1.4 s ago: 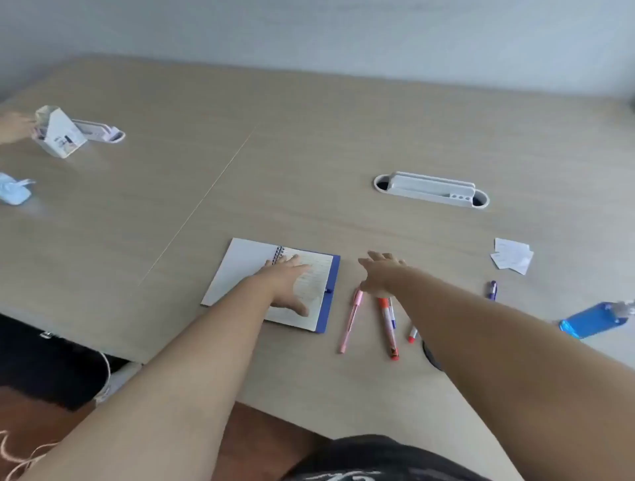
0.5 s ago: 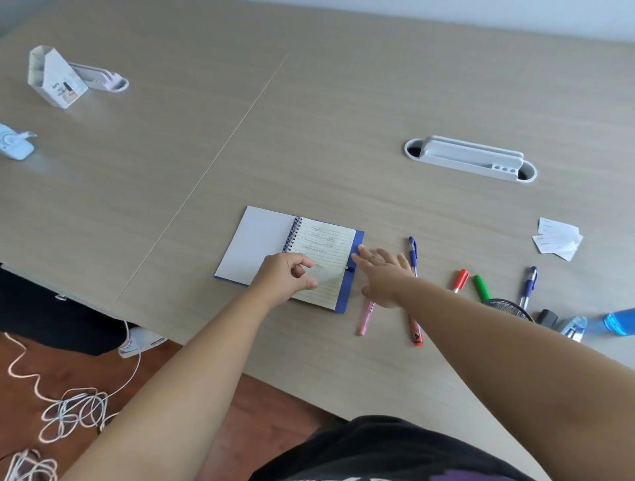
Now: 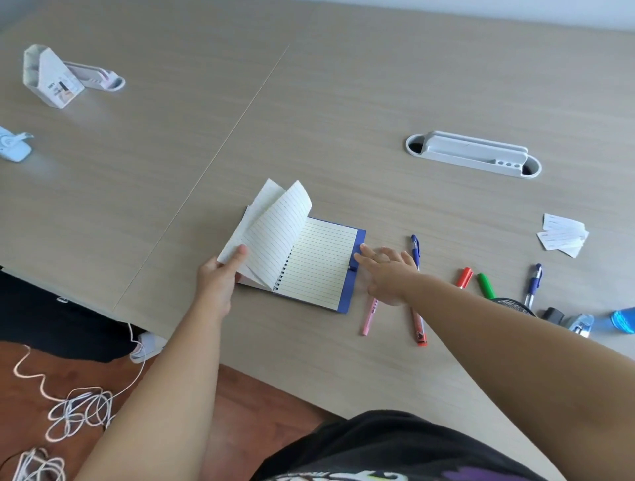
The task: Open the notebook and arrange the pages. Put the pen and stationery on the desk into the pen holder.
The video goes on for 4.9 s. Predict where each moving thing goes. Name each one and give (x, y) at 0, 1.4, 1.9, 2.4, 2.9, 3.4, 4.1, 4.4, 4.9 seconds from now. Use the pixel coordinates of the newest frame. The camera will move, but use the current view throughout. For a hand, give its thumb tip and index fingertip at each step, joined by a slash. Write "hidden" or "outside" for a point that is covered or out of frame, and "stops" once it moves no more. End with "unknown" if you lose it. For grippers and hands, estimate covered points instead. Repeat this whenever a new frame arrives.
blue spiral notebook: (290, 258) (300, 242) (343, 190) (352, 172) stops
pink pen: (371, 311) (371, 311) (371, 311) (371, 311) (371, 311) (392, 284) (574, 315) outside outside
blue ballpoint pen: (416, 256) (416, 256) (416, 256) (416, 256) (416, 256) (456, 248) (571, 335) (581, 329) (581, 329)
blue ballpoint pen: (533, 288) (533, 288) (533, 288) (533, 288) (533, 288) (533, 288) (533, 288) (526, 296) (555, 279)
left hand: (248, 247)/(244, 251) (299, 263)/(289, 236) (342, 213)/(334, 187) (353, 193)/(345, 168) (384, 251)/(379, 244) (395, 269)/(406, 246) (516, 291)/(516, 284) (467, 280)/(473, 273) (458, 278)/(459, 232)
right hand: (379, 284)/(357, 253) (339, 294)/(344, 258) (381, 237)/(385, 204) (389, 217)/(393, 184) (421, 244)/(426, 244) (444, 230)/(457, 233) (550, 289)/(554, 318) (548, 280)/(548, 272) (565, 277)/(583, 261)

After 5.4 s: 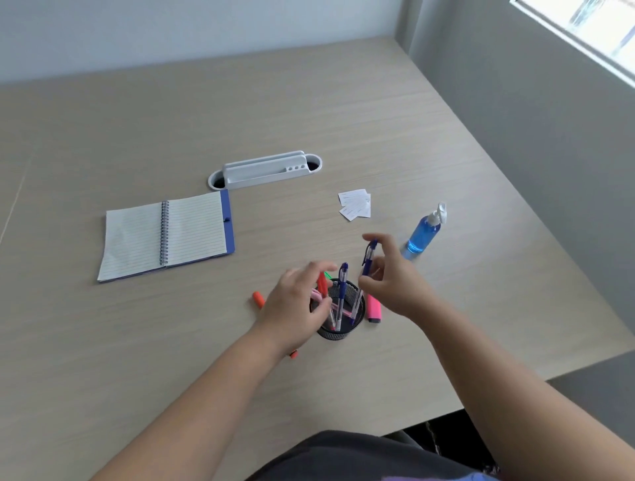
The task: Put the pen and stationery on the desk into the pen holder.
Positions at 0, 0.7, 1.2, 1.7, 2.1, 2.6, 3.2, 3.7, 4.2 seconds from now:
blue ballpoint pen: (364, 277) (348, 287) stops
thick orange marker: (273, 322) (281, 328) (295, 283) (326, 296) (335, 292) stops
green-capped marker: (328, 277) (328, 277) (383, 266) (351, 288) stops
pink highlighter: (373, 303) (373, 303) (373, 303) (373, 303) (378, 291) (371, 276) (347, 306) stops
light blue stapler: (389, 279) (389, 279) (389, 279) (389, 279) (390, 278) (391, 277) (393, 275) (391, 297) (364, 307)
left hand: (329, 299)/(336, 272) (274, 309)/(259, 280) (294, 271)/(277, 238) (323, 292)/(327, 273) (345, 347)/(316, 263) (339, 298)/(329, 257) (331, 337)/(331, 289) (337, 331)/(333, 284) (332, 328)/(328, 281)
right hand: (360, 278)/(361, 241) (346, 275)/(344, 283) (377, 268)/(393, 243) (389, 264)/(390, 256) (370, 279)/(382, 283) (364, 268)/(374, 275) (382, 276)/(402, 258) (390, 279)/(377, 285) (355, 315)/(356, 292)

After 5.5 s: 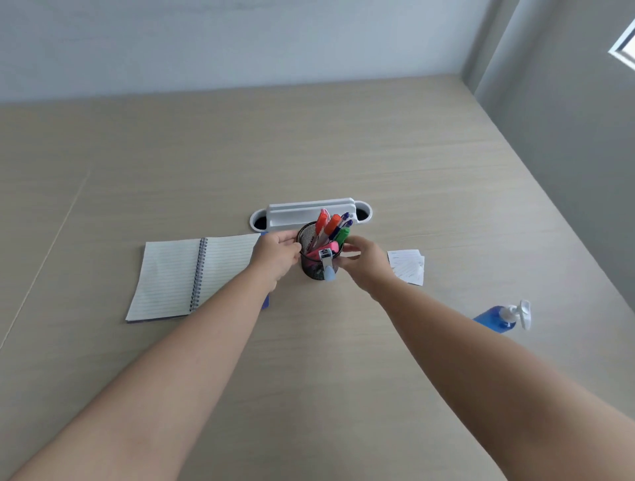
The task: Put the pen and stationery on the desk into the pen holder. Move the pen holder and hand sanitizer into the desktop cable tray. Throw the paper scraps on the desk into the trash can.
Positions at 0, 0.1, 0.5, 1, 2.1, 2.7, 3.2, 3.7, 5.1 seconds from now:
blue ballpoint pen: (338, 227) (334, 216) (327, 204) (335, 205) (335, 205) (335, 205) (335, 205) (335, 205) hidden
blue ballpoint pen: (343, 229) (339, 220) (332, 208) (338, 210) (338, 210) (338, 210) (338, 210) (338, 210) hidden
thick orange marker: (327, 231) (324, 222) (317, 210) (322, 212) (322, 212) (322, 212) (322, 212) (322, 212) hidden
thin red-capped marker: (319, 228) (316, 218) (309, 207) (315, 210) (315, 210) (315, 210) (315, 210) (315, 210) hidden
green-capped marker: (339, 239) (335, 230) (327, 218) (331, 221) (331, 221) (331, 221) (331, 221) (331, 221) hidden
pink highlighter: (325, 250) (322, 240) (314, 228) (322, 228) (322, 228) (322, 228) (322, 228) (322, 228) hidden
light blue stapler: (327, 265) (322, 255) (311, 242) (315, 244) (315, 244) (315, 244) (315, 244) (315, 244) hidden
black mesh pen holder: (319, 253) (316, 244) (309, 231) (314, 234) (314, 234) (314, 234) (314, 234) (314, 234) hidden
blue hand sanitizer bottle: (497, 318) (497, 318) (497, 318) (497, 318) (361, 227) (351, 221) (351, 221) (351, 221) hidden
white paper scraps: (407, 267) (407, 267) (407, 267) (407, 267) (407, 267) (407, 267) (408, 269) (435, 286) outside
left hand: (297, 248)/(301, 234) (293, 238)/(296, 226) (285, 228)/(286, 213) (343, 317)/(334, 290) (327, 309)/(305, 282) (332, 313)/(310, 287) (381, 306)/(379, 284) (407, 311)/(391, 290) outside
right hand: (335, 259)/(334, 242) (330, 249)/(331, 233) (324, 237)/(326, 220) (441, 354)/(439, 336) (353, 232)/(365, 221) (370, 250)/(382, 225) (410, 283)/(413, 256) (423, 285)/(425, 279) outside

